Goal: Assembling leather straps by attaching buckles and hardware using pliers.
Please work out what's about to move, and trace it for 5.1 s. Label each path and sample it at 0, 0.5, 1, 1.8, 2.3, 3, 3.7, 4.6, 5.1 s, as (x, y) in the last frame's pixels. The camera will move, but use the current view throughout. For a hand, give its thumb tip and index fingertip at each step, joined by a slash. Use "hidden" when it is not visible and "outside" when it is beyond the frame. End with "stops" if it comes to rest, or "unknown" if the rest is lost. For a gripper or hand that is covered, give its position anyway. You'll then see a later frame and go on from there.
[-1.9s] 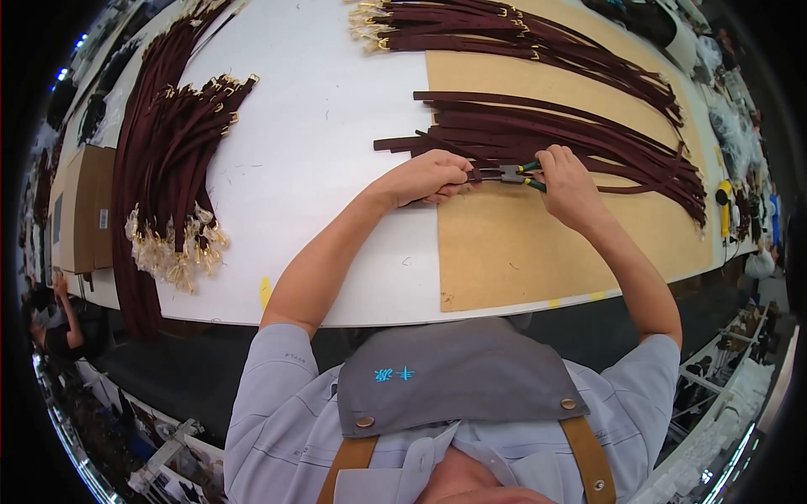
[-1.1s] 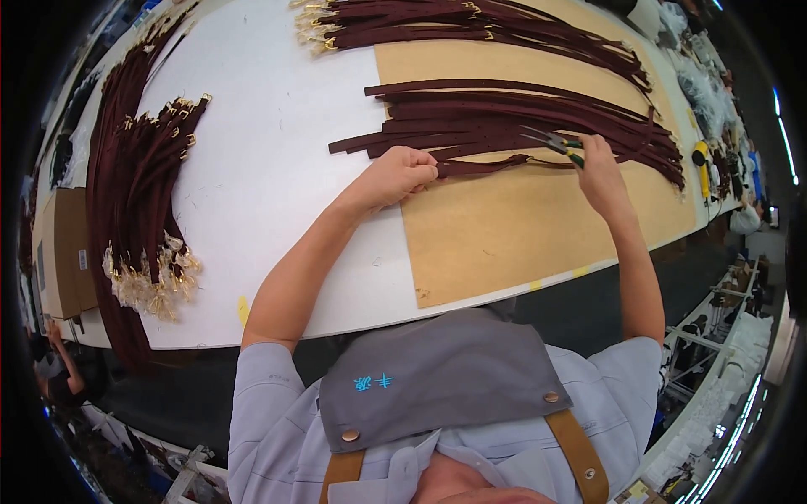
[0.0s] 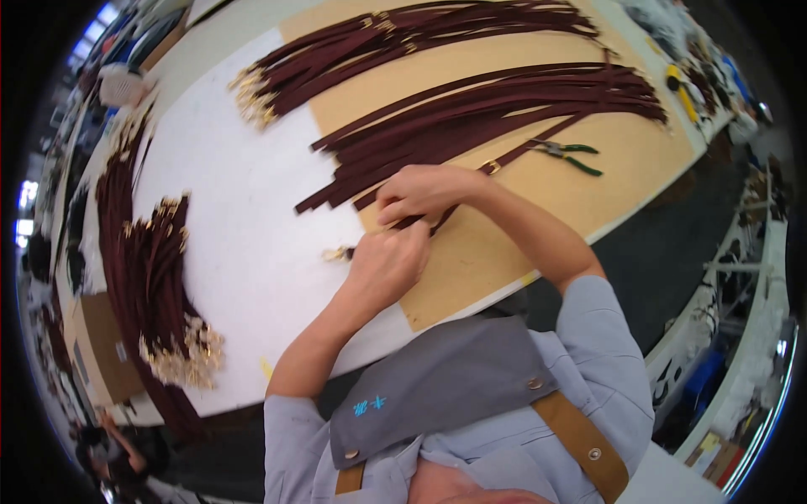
burgundy strap with buckle and two clasps: (498, 164) (453, 195) (456, 185) (470, 163) (475, 156) (457, 165) (438, 160) (422, 51) (418, 56)
left hand: (420, 241)/(414, 243) (408, 221)/(410, 224) (406, 213)/(412, 221) (384, 223)/(392, 226) (377, 203)/(375, 205) (351, 218)/(352, 208) (194, 313)/(199, 312) (309, 107)/(304, 103) (329, 153)/(324, 153)
right hand: (388, 223)/(390, 215) (395, 186)/(399, 189) (430, 197)/(439, 196) (379, 216)/(395, 213) (392, 187)/(405, 195) (476, 136)/(472, 159) (635, 77)/(624, 73) (553, 75)/(555, 65) (485, 88)/(492, 84)

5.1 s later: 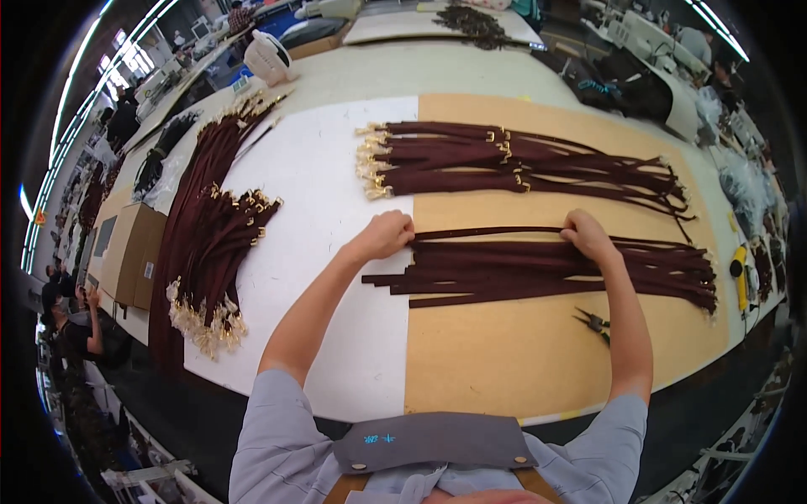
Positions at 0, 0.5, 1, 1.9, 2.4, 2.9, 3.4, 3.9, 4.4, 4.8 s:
long burgundy strap with holes: (555, 229) (569, 291) (566, 306) (596, 308) (588, 314) (587, 318) (576, 293) (558, 302) (557, 305) (551, 297)
short burgundy strap with gold buckle: hidden hidden hidden (357, 361) (366, 377) (388, 385) (396, 366) (415, 354) (425, 350) (422, 349)
left hand: (408, 234)/(404, 232) (352, 253)/(353, 256) (227, 231)/(224, 228) (416, 299)/(431, 280) (422, 318)/(442, 300) (468, 334)/(483, 304) (503, 318)/(491, 311) (522, 314)/(508, 322) (526, 312)/(512, 324) (525, 307)/(512, 320)
right hand: (563, 232)/(571, 230) (433, 313)/(443, 320) (433, 323)/(442, 330) (495, 302)/(484, 287) (479, 321)/(464, 312) (488, 322)/(473, 317) (682, 286)/(647, 277) (616, 296)/(583, 301) (603, 300)/(584, 297) (559, 301)/(553, 295)

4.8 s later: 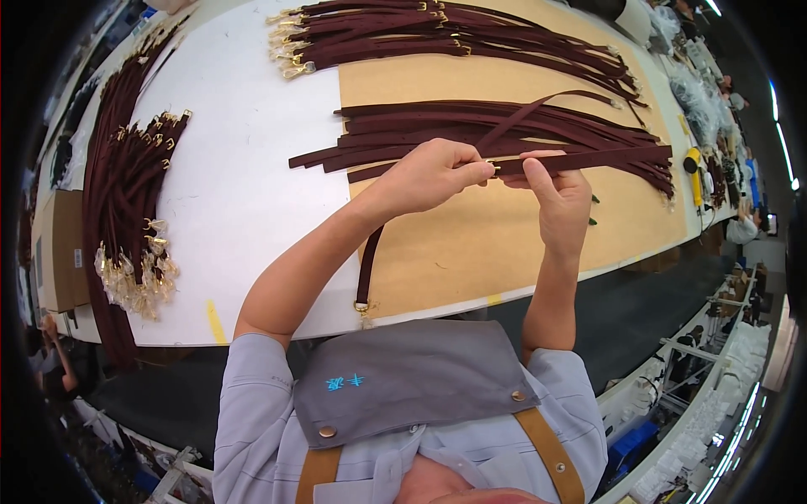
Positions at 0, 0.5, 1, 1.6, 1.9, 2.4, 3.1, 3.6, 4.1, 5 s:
long burgundy strap with holes: (511, 166) (442, 84) (510, 141) (498, 149) (497, 135) (490, 161) (499, 163) (488, 152) (471, 163) (474, 166)
short burgundy strap with gold buckle: (376, 234) (341, 222) (313, 211) (302, 242) (301, 234) (300, 245) (329, 229) (329, 228) (307, 249) (305, 243)
left hand: (490, 169)/(475, 187) (436, 150)/(433, 162) (409, 190)/(419, 181) (422, 207)/(431, 201) (417, 203)/(422, 194) (419, 209)/(420, 208) (432, 204)/(440, 192) (428, 209)/(437, 195) (420, 215)/(425, 206) (419, 216)/(420, 218)
right hand: (529, 161)/(521, 156) (445, 151)/(449, 138) (380, 230)/(369, 189) (424, 190)/(392, 200) (449, 187)/(459, 182) (434, 236)/(437, 227) (460, 198)/(467, 197) (454, 194)/(461, 193) (440, 206)/(448, 207) (432, 209)/(440, 206)

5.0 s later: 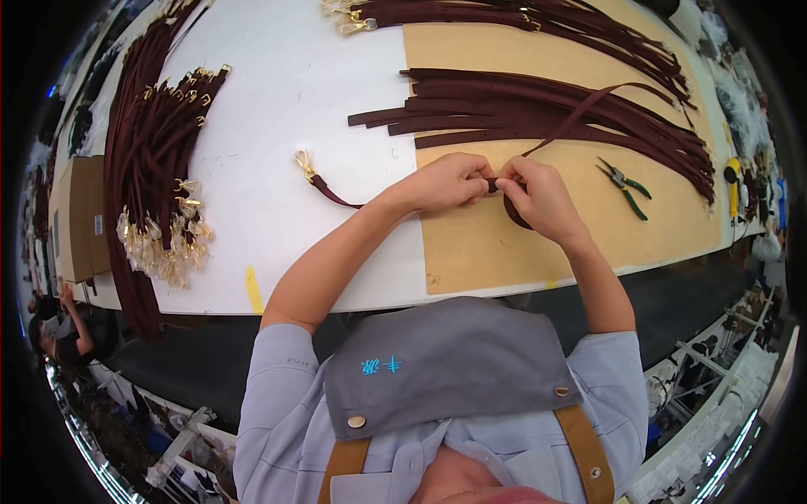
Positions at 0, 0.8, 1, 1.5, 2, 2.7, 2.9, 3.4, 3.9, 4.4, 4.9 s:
long burgundy strap with holes: (546, 142) (529, 140) (557, 149) (548, 135) (495, 101) (542, 130) (541, 142) (545, 133) (545, 132) (547, 129) (511, 132)
short burgundy strap with gold buckle: (359, 205) (370, 198) (391, 179) (375, 175) (327, 198) (332, 186) (327, 193) (420, 177) (365, 162) (348, 169) (411, 141)
left hand: (485, 187)/(484, 188) (471, 185)/(471, 181) (495, 185)/(490, 184) (490, 172)/(489, 173) (455, 156)/(461, 158) (445, 168)/(447, 144) (483, 202)/(509, 165) (452, 130)/(437, 116) (470, 151)/(454, 129) (447, 156)/(433, 144) (299, 107)/(328, 91)
right hand: (501, 182)/(508, 180) (491, 171)/(502, 173) (511, 171)/(521, 175) (500, 150)/(510, 155) (482, 160)/(481, 133) (484, 154)/(484, 167) (473, 164)/(471, 174) (472, 149)/(482, 165) (475, 142)/(480, 154) (480, 142)/(479, 153) (526, 130)/(529, 138)

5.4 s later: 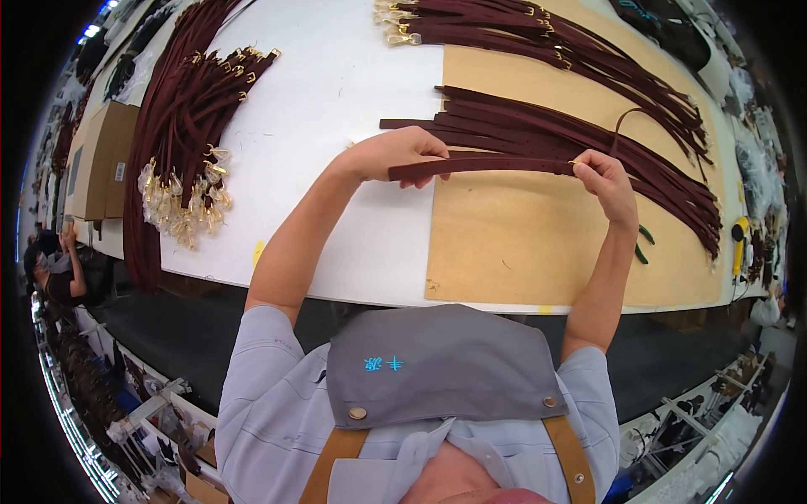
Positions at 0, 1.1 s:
green-handled pliers: (643, 241) (666, 280)
long burgundy strap with holes: (555, 166) (594, 202)
short burgundy strap with gold buckle: (460, 161) (471, 180)
left hand: (449, 166)/(439, 181) (462, 180)/(460, 185)
right hand: (573, 168)/(575, 176) (642, 268)/(641, 273)

